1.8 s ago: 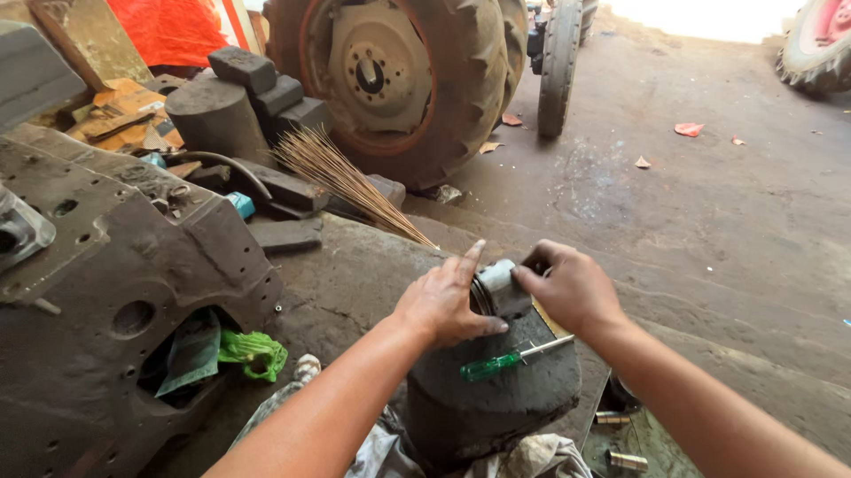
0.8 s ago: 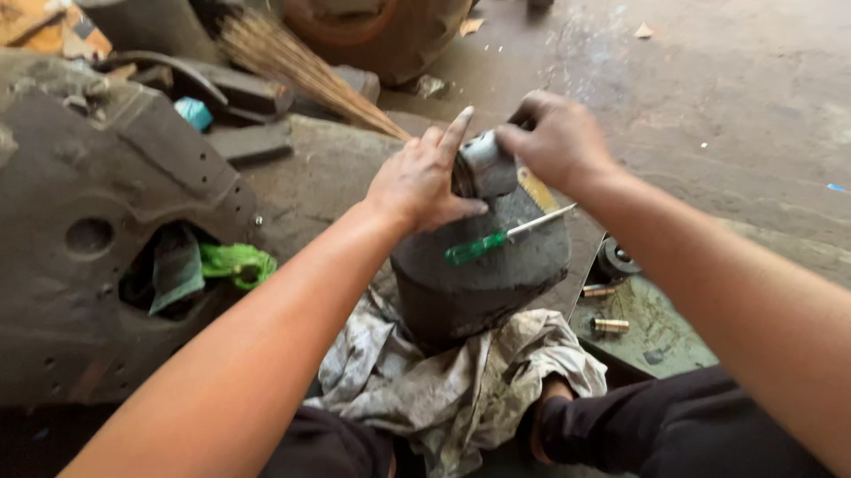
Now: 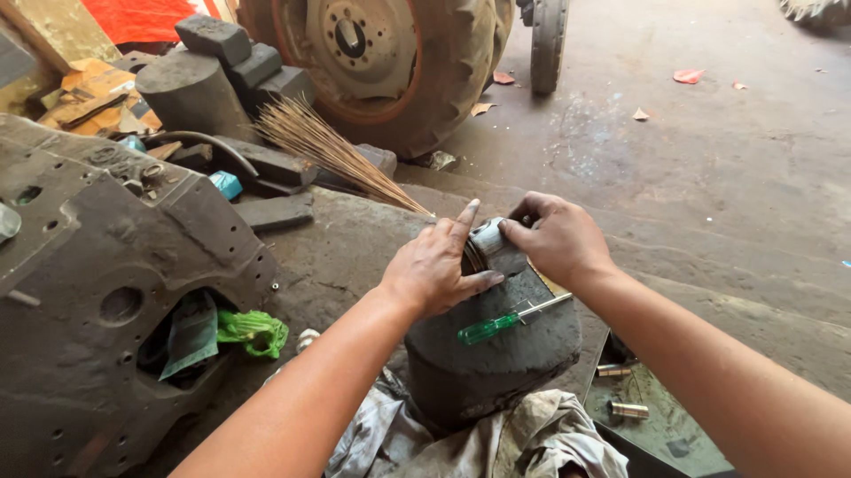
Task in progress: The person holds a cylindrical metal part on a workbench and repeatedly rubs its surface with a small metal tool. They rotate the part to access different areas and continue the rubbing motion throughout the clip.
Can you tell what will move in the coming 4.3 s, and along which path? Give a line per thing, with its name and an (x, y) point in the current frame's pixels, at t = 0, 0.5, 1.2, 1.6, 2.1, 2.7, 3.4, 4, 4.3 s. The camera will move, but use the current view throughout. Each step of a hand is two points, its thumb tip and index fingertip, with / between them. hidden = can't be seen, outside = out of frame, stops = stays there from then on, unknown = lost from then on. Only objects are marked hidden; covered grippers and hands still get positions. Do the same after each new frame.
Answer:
left hand: (498, 285)/(469, 195) (501, 299)/(469, 198) (498, 303)/(471, 201) (498, 296)/(467, 199) (496, 291)/(461, 199) (499, 289)/(465, 196) (498, 294)/(469, 199) stops
right hand: (500, 227)/(510, 226) (508, 232)/(519, 229) (506, 241)/(514, 233) (509, 241)/(516, 241) (508, 242)/(519, 239) (502, 244)/(507, 229) (507, 237)/(511, 229) stops

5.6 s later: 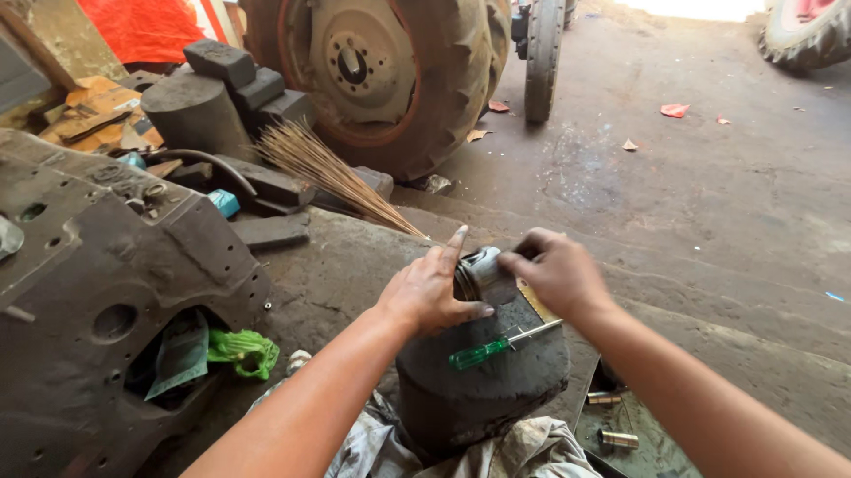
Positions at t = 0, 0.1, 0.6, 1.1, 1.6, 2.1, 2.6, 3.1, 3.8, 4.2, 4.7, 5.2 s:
silver metal piston: (484, 278) (484, 278) (483, 274) (481, 265) (470, 255) (475, 261) (440, 267) (446, 265) (458, 262) (469, 268) (480, 278) (479, 278)
left hand: (488, 317)/(458, 223) (486, 317)/(458, 225) (485, 317)/(455, 222) (483, 300)/(458, 220) (481, 289)/(447, 224) (474, 302)/(452, 230) (451, 305)/(426, 236) (458, 298)/(431, 238) (471, 299)/(438, 236) (474, 311)/(448, 243) (486, 319)/(456, 254) (486, 316)/(457, 254)
right hand: (498, 264)/(510, 265) (497, 264)/(508, 261) (501, 263)/(510, 260) (496, 250)/(510, 250) (492, 247)/(500, 244) (495, 240)/(504, 233) (464, 247)/(475, 237) (466, 249)/(473, 241) (471, 255)/(480, 247) (480, 250)/(491, 242) (488, 256)/(498, 248) (486, 255)/(496, 250)

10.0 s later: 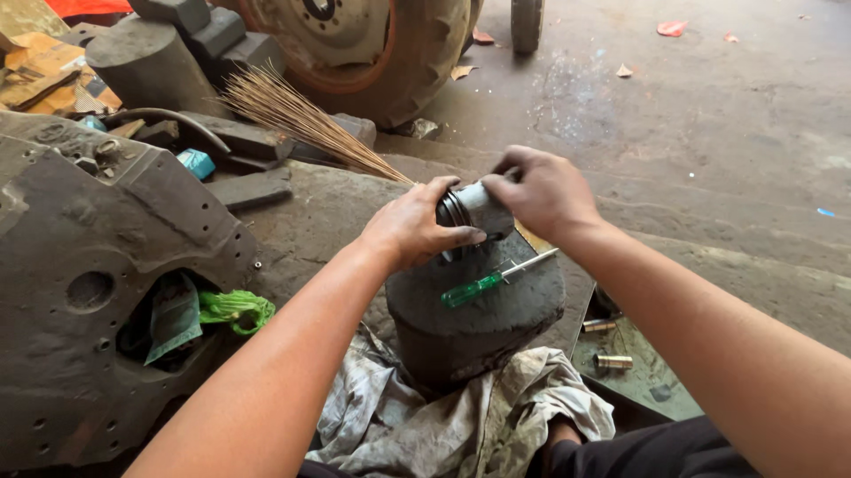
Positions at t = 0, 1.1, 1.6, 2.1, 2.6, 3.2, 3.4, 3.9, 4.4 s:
small thin scraping tool: (485, 181) hidden hidden hidden (502, 189) (497, 191) hidden hidden hidden
left hand: (480, 245)/(454, 180) (483, 235)/(454, 182) (480, 236)/(453, 187) (486, 233)/(451, 183) (488, 234)/(457, 182) (490, 241)/(458, 184) (491, 249)/(459, 188) (489, 255)/(464, 186) (491, 260)/(465, 192)
right hand: (481, 184)/(492, 178) (491, 197)/(500, 187) stops

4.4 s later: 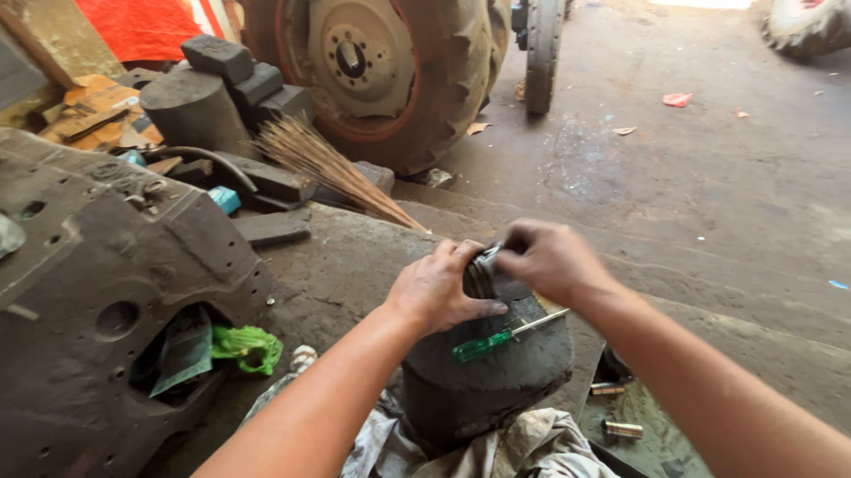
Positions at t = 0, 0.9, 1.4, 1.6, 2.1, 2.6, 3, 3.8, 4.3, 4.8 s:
small thin scraping tool: hidden (546, 253) (513, 250) (511, 242) (513, 247) (514, 254) (514, 257) (518, 264) (513, 251) (512, 255)
left hand: (500, 315)/(479, 246) (504, 308)/(470, 250) (494, 306)/(468, 231) (495, 303)/(472, 230) (489, 308)/(478, 237) stops
right hand: (502, 252)/(512, 248) (547, 253)/(558, 250) (515, 249)/(523, 251) (512, 238)/(523, 239) (512, 250)/(520, 256) (513, 250)/(520, 260) (514, 254)/(522, 263) (520, 260)/(526, 269) (515, 248)/(517, 261) (514, 253)/(522, 261)

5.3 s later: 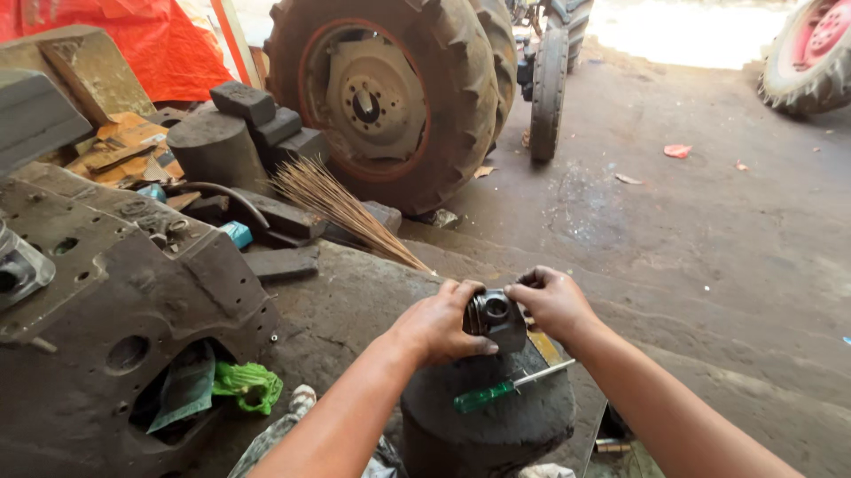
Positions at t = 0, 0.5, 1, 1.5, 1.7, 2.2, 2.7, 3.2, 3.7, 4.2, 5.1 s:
small thin scraping tool: (508, 289) (511, 287) (519, 296) (520, 310) (516, 293) (513, 292) (517, 296) (518, 303) (519, 310) (545, 276) (545, 283)
left hand: (490, 353)/(479, 288) (493, 352)/(483, 286) (489, 353)/(482, 288) (491, 355)/(485, 287) (491, 353)/(484, 286) (488, 359)/(485, 289) (487, 355)/(484, 289) (491, 354)/(486, 285) (492, 352)/(488, 285) (496, 353)/(481, 285) (489, 376)/(470, 278)
right hand: (508, 288)/(515, 292) (511, 286)/(518, 294) (516, 297)/(522, 307) (522, 307)/(529, 317) (515, 292)/(520, 302) (513, 293)/(521, 306) (515, 297)/(523, 310) (517, 302)/(524, 315) (520, 306)/(527, 315) (544, 276)/(548, 287) (547, 282)/(549, 291)

